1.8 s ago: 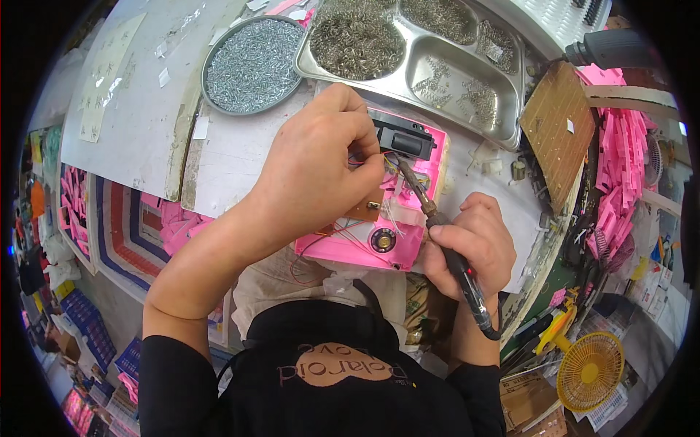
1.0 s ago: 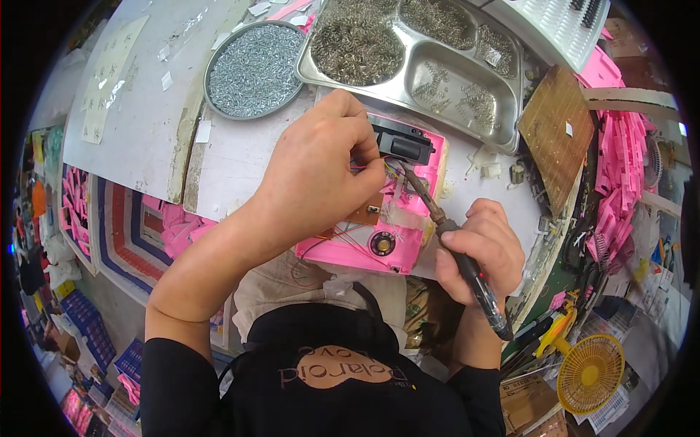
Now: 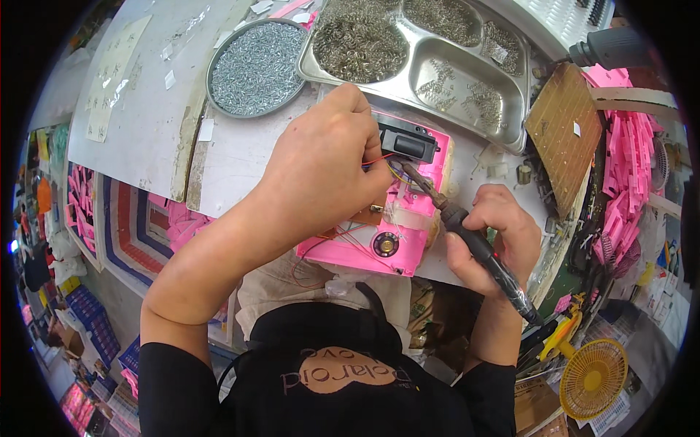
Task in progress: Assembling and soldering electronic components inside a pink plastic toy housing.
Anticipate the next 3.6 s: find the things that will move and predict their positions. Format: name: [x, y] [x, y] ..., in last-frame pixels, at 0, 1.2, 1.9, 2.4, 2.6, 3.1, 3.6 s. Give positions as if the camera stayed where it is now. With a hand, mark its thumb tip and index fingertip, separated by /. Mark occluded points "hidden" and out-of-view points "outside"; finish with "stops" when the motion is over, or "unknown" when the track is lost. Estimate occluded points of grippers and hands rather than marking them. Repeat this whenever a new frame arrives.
black-handled soldering iron: [468, 235] [484, 247] [490, 248] [486, 225] [432, 203] [483, 214] [467, 241]
right hand: [446, 233]/[468, 223] [465, 243]/[493, 237] [469, 248]/[497, 241] [440, 245]/[483, 222] [388, 215]/[429, 195] [445, 225]/[491, 213] [449, 238]/[470, 229]

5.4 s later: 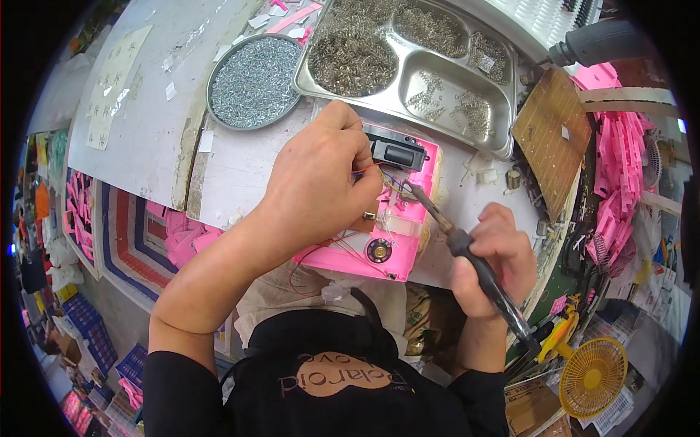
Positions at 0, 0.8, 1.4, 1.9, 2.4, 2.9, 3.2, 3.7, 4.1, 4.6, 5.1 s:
black-handled soldering iron: [470, 257] [494, 281] [462, 228] [457, 297] [450, 293] [458, 298] [480, 302] [472, 298] [452, 295] [456, 298] [604, 302]
left hand: [368, 171]/[355, 172] [358, 169]/[346, 158] [383, 221]/[388, 209] [374, 237]/[375, 229] [370, 237]/[378, 230] [368, 238]/[376, 231] [368, 239]/[383, 230] [372, 237]/[380, 232] [366, 239]/[376, 234] [365, 241]/[375, 235] [353, 236]/[368, 225]
right hand: [455, 258]/[477, 247] [483, 285]/[507, 277] [424, 251]/[462, 220] [448, 300]/[458, 290] [441, 295]/[451, 286] [449, 298]/[461, 288] [470, 306]/[486, 294] [465, 301]/[480, 290] [443, 298]/[455, 288] [449, 299]/[462, 289] [610, 319]/[608, 321]

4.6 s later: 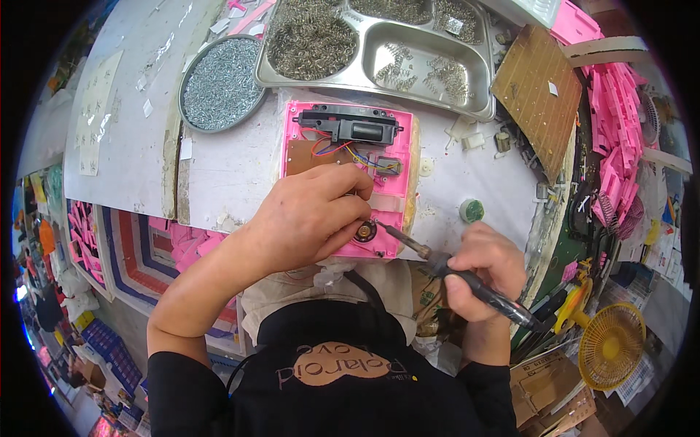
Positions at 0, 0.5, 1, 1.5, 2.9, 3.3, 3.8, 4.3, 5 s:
black-handled soldering iron: [454, 273] [617, 265] [607, 238] hidden hidden hidden hidden hidden hidden
left hand: [353, 223]/[361, 215] [340, 219]/[352, 206] [330, 212]/[349, 198] [338, 222]/[358, 208] [373, 188]/[388, 172] [380, 185]/[395, 164] [381, 186]/[392, 166] [378, 167]/[384, 156] [356, 168]/[372, 159]
right hand: [447, 275]/[459, 262] [625, 283]/[623, 285] [618, 246]/[615, 248] [511, 210]/[512, 200] [404, 167]/[424, 170] [417, 167]/[428, 167] [420, 163]/[432, 167] [401, 170]/[412, 176] [621, 109]/[626, 109]

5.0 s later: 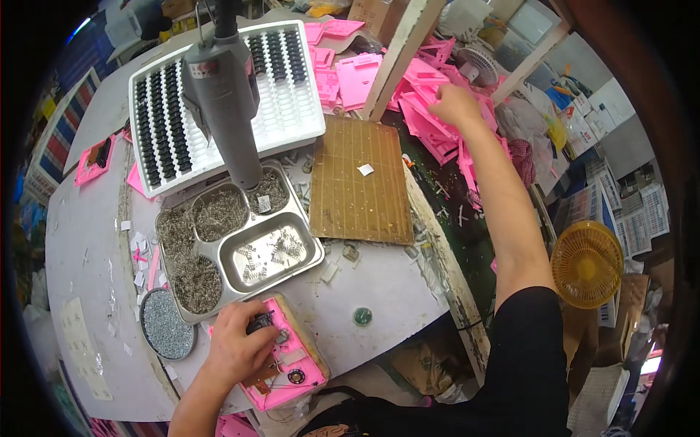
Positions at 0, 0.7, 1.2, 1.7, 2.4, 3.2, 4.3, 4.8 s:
pink plastic housing cover: [429, 107] [467, 147] [211, 338] [226, 309] [263, 358] stops
left hand: [270, 340]/[273, 332] [269, 328]/[265, 309] [194, 351]/[178, 304] [214, 333]/[207, 306] [262, 381]/[221, 348] [176, 336]/[172, 335] [228, 340]/[220, 341] [168, 338]/[160, 334]
right hand: [434, 107]/[441, 99] [528, 143]/[515, 124] [243, 266]/[222, 203] [287, 319]/[291, 245] [309, 362]/[292, 332] [211, 328]/[210, 319] [275, 298]/[274, 292] [246, 291]/[245, 284]

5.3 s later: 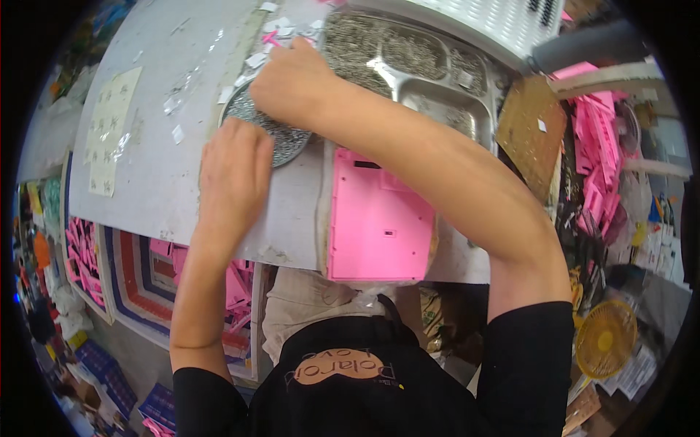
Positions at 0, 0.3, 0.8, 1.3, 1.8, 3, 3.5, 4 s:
gray electric screwdriver: [582, 46] [582, 46] [582, 46] [582, 46] [582, 46] [569, 310] [565, 268] [556, 324]
left hand: [268, 148]/[262, 144] [395, 243]/[398, 235] [401, 260]/[411, 247] [412, 260]/[410, 263] [346, 229]/[328, 241] [385, 262]/[385, 255] [269, 131]/[262, 124] [247, 92]/[232, 99]
right hand: [269, 102]/[277, 101] [287, 82]/[287, 76] [444, 230]/[445, 221] [421, 263]/[428, 253] [421, 223]/[419, 213] [534, 355]/[512, 296] [549, 314]/[529, 248] [508, 349]/[508, 309]

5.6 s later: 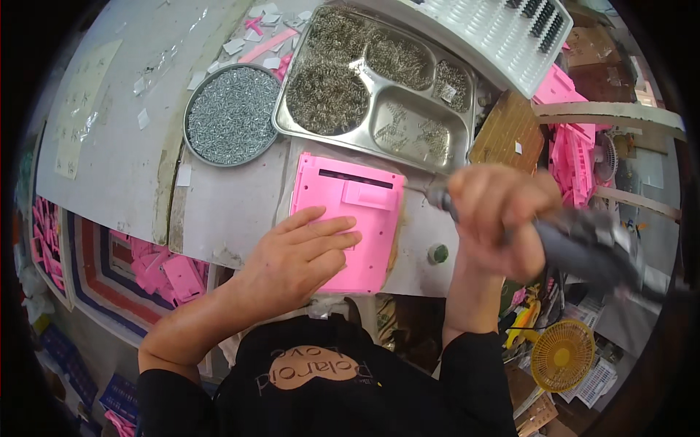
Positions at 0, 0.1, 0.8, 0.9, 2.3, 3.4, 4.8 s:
gray electric screwdriver: [552, 238] [530, 209] [520, 309] [514, 306] [433, 178] [419, 332] [411, 367]
left hand: [334, 265]/[339, 255] [334, 264]/[341, 254] [331, 251]/[333, 246] [329, 251]/[332, 247] [322, 251]/[312, 249] [234, 123]/[224, 125] [277, 295]/[310, 237]
right hand: [486, 243]/[488, 233] [475, 202]/[482, 197] [474, 383]/[450, 323] [468, 383]/[445, 321] [280, 214]/[310, 186] [309, 366]/[316, 318] [315, 390]/[319, 348]

